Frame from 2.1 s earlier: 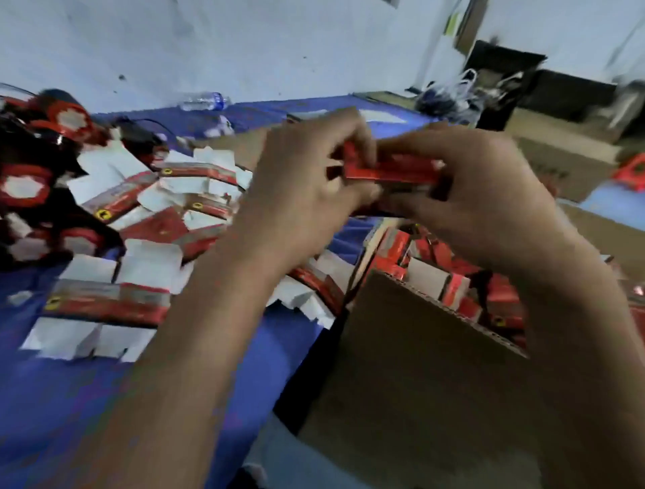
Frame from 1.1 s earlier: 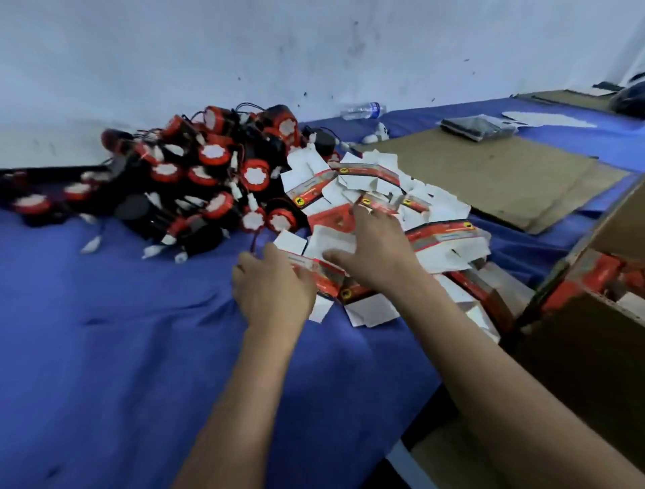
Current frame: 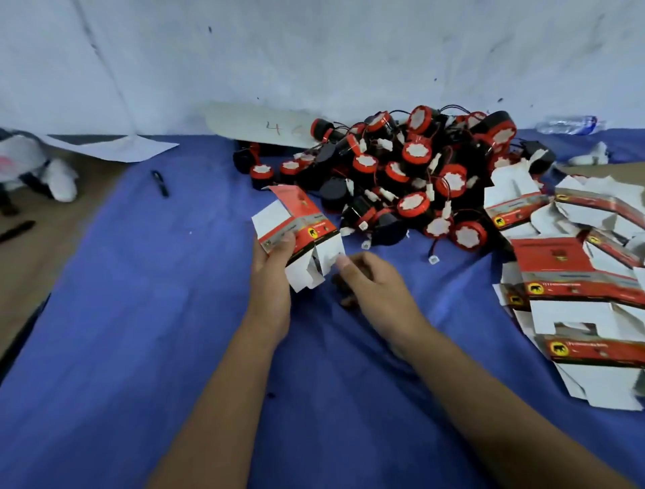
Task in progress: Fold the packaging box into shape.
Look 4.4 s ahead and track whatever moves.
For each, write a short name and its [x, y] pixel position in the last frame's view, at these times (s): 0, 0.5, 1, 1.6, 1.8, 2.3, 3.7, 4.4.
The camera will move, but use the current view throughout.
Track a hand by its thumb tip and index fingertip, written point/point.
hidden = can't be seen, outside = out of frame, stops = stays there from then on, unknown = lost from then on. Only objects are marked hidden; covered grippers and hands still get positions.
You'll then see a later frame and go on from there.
red and white packaging box: [298, 235] [323, 255] [345, 239] [352, 247] [344, 247] [343, 260] [342, 255] [357, 255]
left hand: [291, 234]/[288, 222] [314, 225]/[342, 237] [357, 269]/[327, 231] [350, 280]/[336, 226] [326, 253]/[329, 220] [324, 242]/[329, 223] [327, 258]/[328, 237] [348, 248]/[340, 263]
right hand: [338, 255]/[336, 264] [329, 278]/[347, 208] [374, 250]/[372, 212] [380, 230]/[373, 245] [371, 236]/[369, 248] [368, 271]/[340, 234] [355, 245]/[358, 240] [369, 244]/[369, 244]

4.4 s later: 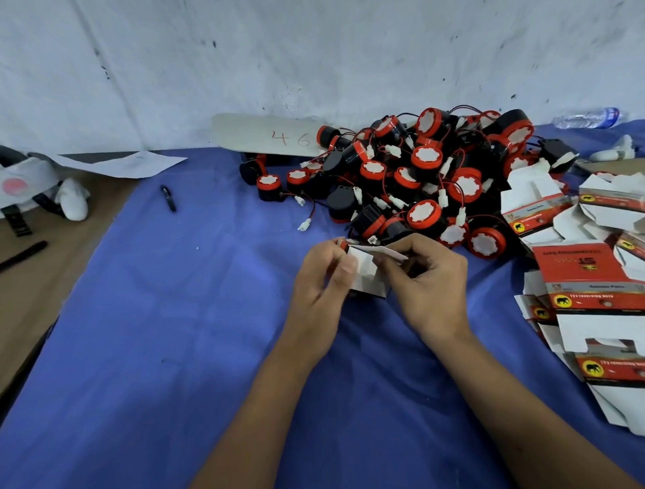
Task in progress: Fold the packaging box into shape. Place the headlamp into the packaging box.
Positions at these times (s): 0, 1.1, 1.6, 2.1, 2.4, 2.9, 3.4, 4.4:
red and white packaging box: [367, 268] [349, 264] [357, 263] [363, 261] [366, 261] [361, 258] [355, 256] [318, 253]
red and black round headlamp: [396, 231] [396, 231] [396, 231] [396, 231] [396, 231] [396, 231] [396, 231] [373, 295]
left hand: [356, 262]/[349, 277] [368, 288]/[337, 227] [372, 292]/[335, 219] [361, 288]/[354, 229] [367, 288]/[356, 228] [365, 289]/[351, 231] [359, 267]/[336, 255] [310, 268]/[290, 254]
right hand: [379, 256]/[379, 256] [374, 248]/[361, 235] [358, 262]/[359, 240] [368, 254]/[367, 248] [368, 255]/[369, 243] [363, 273]/[378, 247] [359, 298]/[353, 282] [361, 323]/[359, 242]

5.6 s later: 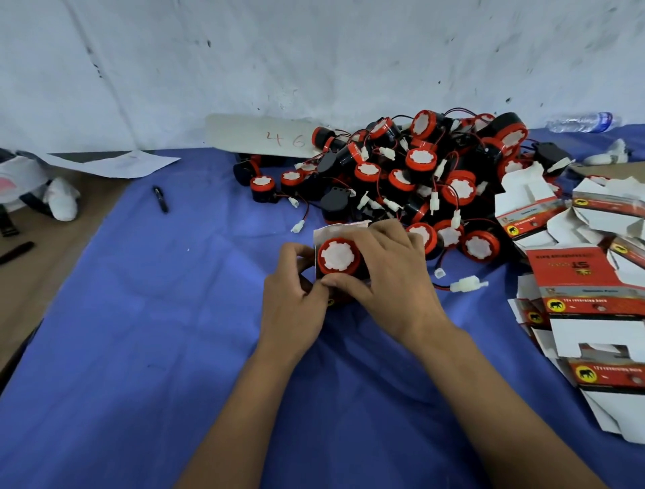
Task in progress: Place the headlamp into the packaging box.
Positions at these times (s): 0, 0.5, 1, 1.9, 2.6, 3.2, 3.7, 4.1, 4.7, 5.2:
red and white packaging box: [339, 264] [339, 266] [343, 262] [339, 252] [347, 280] [361, 274] [358, 273] [355, 273] [349, 266] [351, 264]
red and black round headlamp: [339, 257] [331, 260] [337, 264] [335, 263] [340, 272] [353, 273] [355, 273] [348, 274] hidden hidden
left hand: [324, 278]/[318, 256] [313, 280]/[334, 257] [319, 273]/[331, 263] [337, 274]/[332, 246] [333, 282]/[344, 265] [339, 281]/[349, 274] [341, 278]/[343, 280] [325, 284]/[342, 264] [336, 274]/[338, 254] [343, 268]/[340, 270]
right hand: [324, 272]/[337, 234] [365, 268]/[350, 253] [406, 227]/[422, 240] [342, 265]/[345, 262] [349, 256]/[365, 255] [363, 269]/[369, 253] [383, 238]/[371, 236] [377, 241]/[372, 243] [355, 257]/[346, 257] [357, 269]/[346, 265]

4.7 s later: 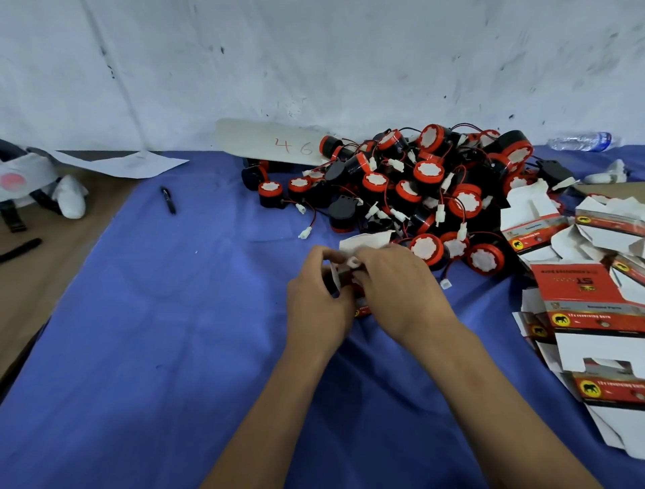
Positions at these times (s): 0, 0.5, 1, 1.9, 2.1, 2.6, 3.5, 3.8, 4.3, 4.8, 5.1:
red and white packaging box: [359, 274] [361, 272] [360, 274] [362, 267] [364, 266] [368, 266] [366, 270] [368, 271] [367, 278] [383, 283] [385, 282]
left hand: [345, 282]/[349, 262] [354, 276]/[350, 278] [340, 275]/[340, 277] [346, 266]/[343, 276] [345, 269]/[346, 274] [361, 282]/[367, 270] [346, 271]/[357, 259] [355, 272]/[362, 265] [344, 275]/[358, 265] [337, 261]/[354, 267] [361, 268]/[364, 271]
right hand: [365, 266]/[356, 266] [366, 278]/[355, 273] [367, 268]/[377, 259] [364, 271]/[363, 271] [365, 271]/[369, 267] [378, 269]/[373, 272] [369, 283]/[356, 281] [371, 279]/[355, 279] [367, 284]/[374, 302] [389, 252]/[385, 256] [409, 253]/[407, 255]

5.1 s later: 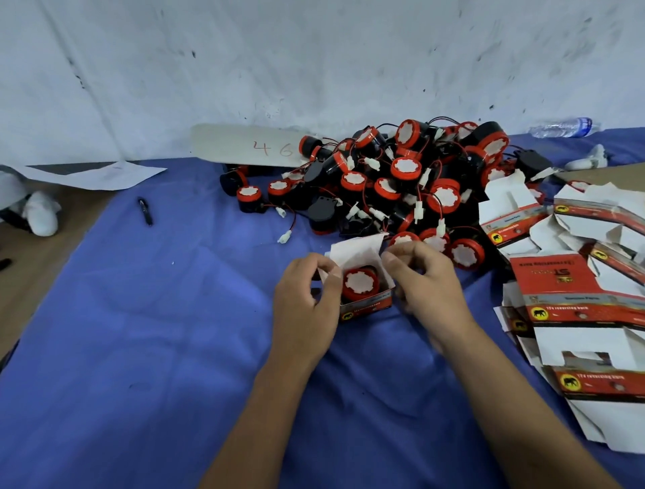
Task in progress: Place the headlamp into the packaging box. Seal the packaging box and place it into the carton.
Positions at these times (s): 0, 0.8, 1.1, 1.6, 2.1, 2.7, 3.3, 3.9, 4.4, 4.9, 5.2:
red and white packaging box: [361, 284] [355, 280] [350, 273] [345, 274] [346, 281] [341, 293] [340, 302] [336, 296] [337, 298] [339, 293] [339, 292]
red and black round headlamp: [360, 282] [354, 290] [349, 280] [345, 274] [342, 283] hidden hidden hidden hidden hidden hidden
left hand: [335, 271]/[338, 274] [365, 289]/[361, 270] [329, 278]/[303, 240] [312, 292]/[324, 262] [323, 259]/[323, 274] [318, 293]/[338, 262] [330, 308]/[345, 274] [324, 297]/[324, 285] [323, 293]/[327, 280] [326, 297]/[326, 290] [332, 304]/[329, 294]
right hand: [385, 253]/[382, 255] [378, 282]/[363, 259] [379, 280]/[373, 255] [378, 266]/[372, 247] [371, 256]/[358, 259] [349, 290]/[341, 261] [346, 293]/[341, 278] [352, 295]/[344, 283] [356, 291]/[349, 285] [363, 293]/[349, 282] [364, 291]/[358, 290]

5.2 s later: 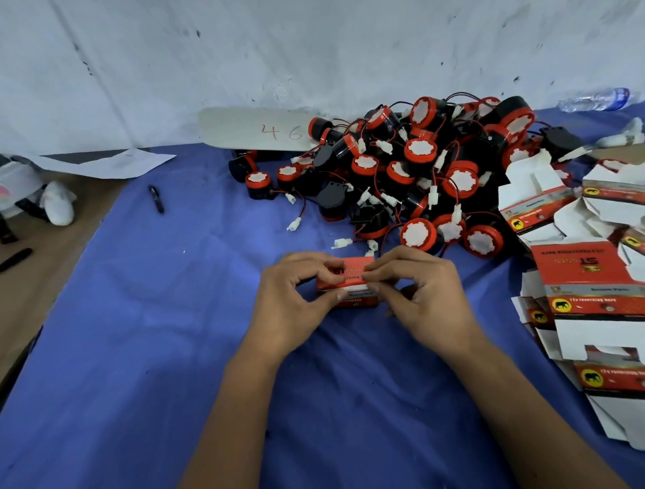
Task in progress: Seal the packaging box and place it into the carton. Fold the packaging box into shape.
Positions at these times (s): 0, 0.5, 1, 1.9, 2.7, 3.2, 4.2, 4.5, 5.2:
red and white packaging box: [591, 289] [591, 289] [591, 289] [591, 289] outside [511, 201] [342, 273] [352, 259] [333, 255]
right hand: [375, 281]/[369, 279] [370, 294]/[369, 288] [357, 293]/[346, 281] unknown

